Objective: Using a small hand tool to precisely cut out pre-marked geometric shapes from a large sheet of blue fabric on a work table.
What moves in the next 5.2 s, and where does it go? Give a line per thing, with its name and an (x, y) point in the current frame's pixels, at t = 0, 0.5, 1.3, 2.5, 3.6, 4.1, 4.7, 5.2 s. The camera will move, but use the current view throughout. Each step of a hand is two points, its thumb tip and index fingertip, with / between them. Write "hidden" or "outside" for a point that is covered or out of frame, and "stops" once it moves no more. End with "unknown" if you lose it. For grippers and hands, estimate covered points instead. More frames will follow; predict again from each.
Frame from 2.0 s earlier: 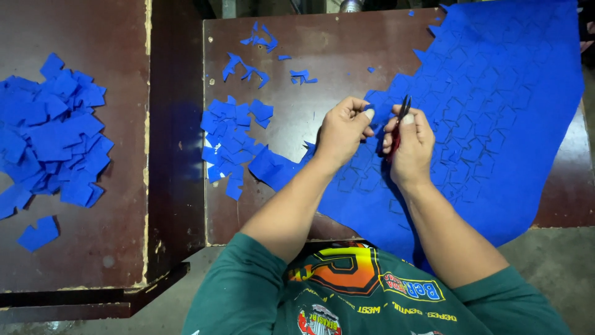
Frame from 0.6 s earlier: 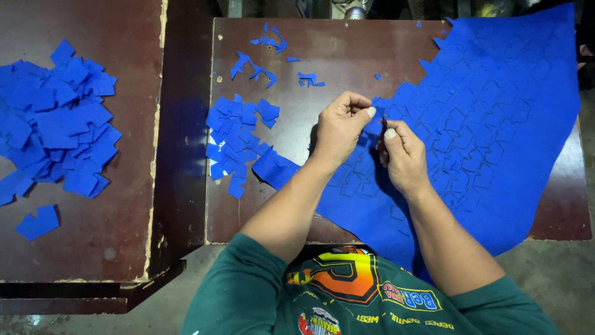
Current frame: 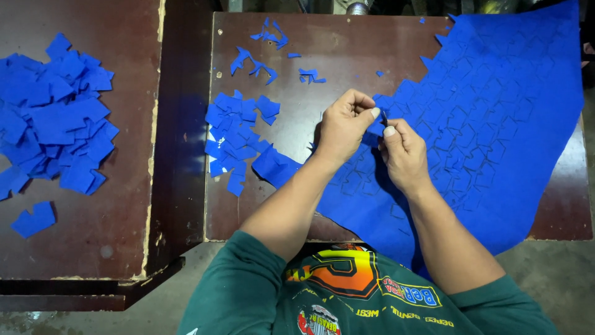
large blue fabric sheet: (474, 137) (475, 137) (476, 136) (476, 136) (476, 135) (474, 142) (474, 142) (463, 155)
red-handled thread snips: (385, 132) (388, 130) (390, 129) (398, 132) (399, 136) (402, 133) (401, 122) (403, 120)
small blue fabric cutout: hidden hidden hidden hidden (378, 113) (367, 107) (295, 112) hidden
left hand: (375, 111)/(373, 104) (380, 110)/(378, 114) (381, 115)/(380, 118) (378, 115)/(378, 115) (372, 108)/(370, 100) (362, 112)/(361, 97) (291, 108)/(292, 101) (319, 153)/(320, 135)
right hand: (391, 127)/(378, 128) (393, 126)/(379, 126) (392, 126)/(379, 128) (404, 123)/(389, 122) (406, 125)/(397, 109) (406, 121)/(398, 111) (396, 123)/(391, 117) (397, 122)/(391, 117)

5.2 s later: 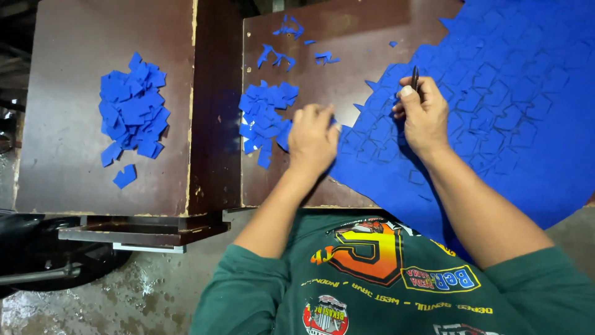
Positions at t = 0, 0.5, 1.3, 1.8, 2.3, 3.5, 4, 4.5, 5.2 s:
large blue fabric sheet: (493, 116) (505, 114) (501, 104) (507, 100) (507, 100) (481, 66) (458, 59) (445, 52) (459, 32)
red-handled thread snips: (414, 86) (454, 96) (467, 96) (455, 109) (444, 121) (528, 94) (486, 108) (478, 90) (461, 112)
left hand: (334, 127)/(332, 109) (349, 136)/(337, 132) (363, 138)/(360, 139) (365, 142)/(369, 133) (376, 131)/(391, 111) (428, 148)/(426, 113) (432, 153)/(407, 151) (442, 138)/(433, 128) (442, 105)/(440, 107)
right hand: (407, 88)/(403, 84) (458, 98)/(462, 94) (474, 100)/(470, 86) (447, 119)/(459, 101) (448, 119)/(456, 117) (520, 86)/(528, 88) (483, 109)/(495, 95) (473, 88)/(487, 75) (461, 110)/(471, 91)

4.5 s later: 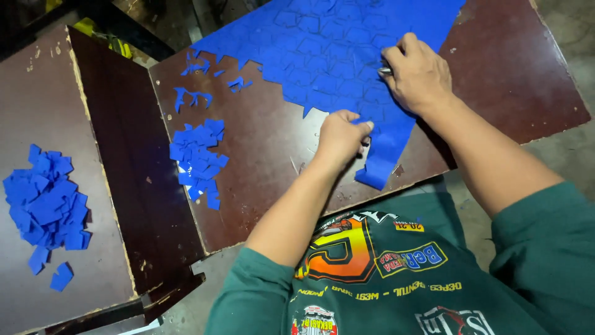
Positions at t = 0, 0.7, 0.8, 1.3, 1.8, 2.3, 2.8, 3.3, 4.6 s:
large blue fabric sheet: (351, 42) (352, 20) (352, 21) (361, 21) (362, 16) (362, 18) (364, 17) (375, 16) (381, 14)
red-handled thread snips: (387, 72) (379, 96) (377, 99) (383, 115) (397, 112) (370, 155) (364, 147) (366, 143) (379, 132)
left hand: (371, 125)/(362, 118) (360, 95)/(360, 97) (364, 100)/(363, 102) (363, 95)/(363, 100) (356, 91)/(357, 98) (356, 90)/(356, 96) (361, 89)/(369, 96) (362, 81)/(368, 90) (373, 75)/(381, 84)
right hand: (382, 71)/(389, 56) (379, 94)/(381, 74) (375, 99)/(372, 82) (378, 124)/(376, 102) (396, 109)/(385, 105) (367, 135)/(352, 132) (371, 125)/(357, 121) (373, 119)/(361, 117) (394, 107)/(382, 104)

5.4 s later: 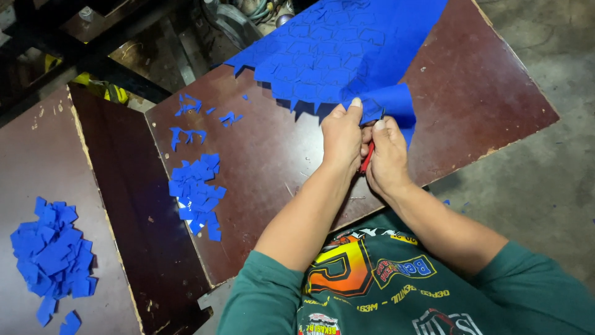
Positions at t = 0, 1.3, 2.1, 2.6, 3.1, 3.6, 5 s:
large blue fabric sheet: (349, 48) (346, 57) (336, 63) (328, 68) stops
red-handled thread snips: (370, 149) (383, 77) (377, 111) (371, 173) (368, 161) (364, 150) (363, 149)
left hand: (357, 101)/(365, 109) (343, 123)/(346, 129) (346, 129)/(348, 132) (346, 131)/(346, 132) (345, 127)/(345, 126) (346, 128)/(345, 124) (347, 128)/(346, 133)
right hand: (380, 123)/(366, 132) (381, 83)/(385, 71) (379, 97)/(371, 90) (368, 154)/(355, 155) (366, 143)/(354, 151) (365, 142)/(354, 148) (364, 140)/(354, 146)

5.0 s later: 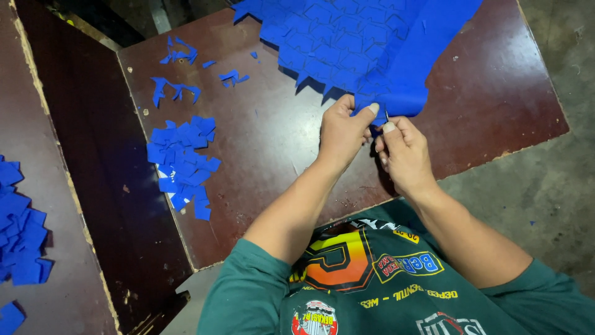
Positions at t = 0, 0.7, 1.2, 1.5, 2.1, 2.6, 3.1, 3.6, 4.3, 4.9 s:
large blue fabric sheet: (364, 36) (364, 37) (365, 37) (365, 38) (366, 36) (375, 45) (372, 67) (352, 77) (349, 74) (345, 75)
red-handled thread snips: (386, 135) (385, 132) (384, 130) (384, 131) (398, 157) (400, 90) (373, 145) (337, 186) (317, 190) (313, 185)
left hand: (373, 109)/(370, 114) (373, 110)/(370, 116) (373, 110)/(370, 116) (372, 111)/(370, 117) (372, 113)/(369, 117) (350, 146)/(349, 141) (313, 151)/(314, 151) (294, 151)/(293, 152) (285, 151)/(285, 157) (281, 151)/(281, 159)
right hand: (388, 125)/(376, 130) (387, 121)/(374, 129) (386, 120)/(373, 124) (386, 119)/(373, 123) (399, 136)/(382, 138) (400, 75)/(384, 77) (370, 126)/(358, 126) (326, 166)/(313, 168) (301, 169)/(298, 183) (300, 168)/(295, 179)

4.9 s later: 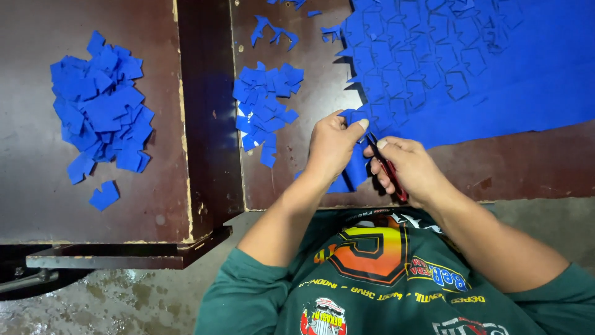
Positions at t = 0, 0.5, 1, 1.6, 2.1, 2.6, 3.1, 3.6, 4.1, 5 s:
large blue fabric sheet: (465, 58) (464, 58) (460, 59) (459, 60) (455, 58) (454, 57) (448, 60) (447, 55) (447, 45) (446, 45)
red-handled thread snips: (386, 167) (385, 163) (379, 152) (378, 151) (377, 148) (377, 149) (374, 143) (371, 138) (370, 129) (369, 121)
left hand: (362, 123)/(359, 131) (361, 123)/(360, 134) (361, 124)/(360, 135) (362, 123)/(360, 136) (363, 122)/(362, 137) (360, 121)/(361, 135) (359, 122)/(360, 139) (356, 121)/(359, 135) (354, 113)/(361, 121) (358, 113)/(361, 117)
right hand: (378, 145)/(369, 155) (378, 139)/(370, 151) (377, 138)/(369, 150) (378, 139)/(367, 147) (377, 136)/(365, 144) (374, 138)/(366, 154) (373, 135)/(367, 153) (370, 129)/(365, 147) (370, 121)/(363, 135) (369, 115)/(363, 128)

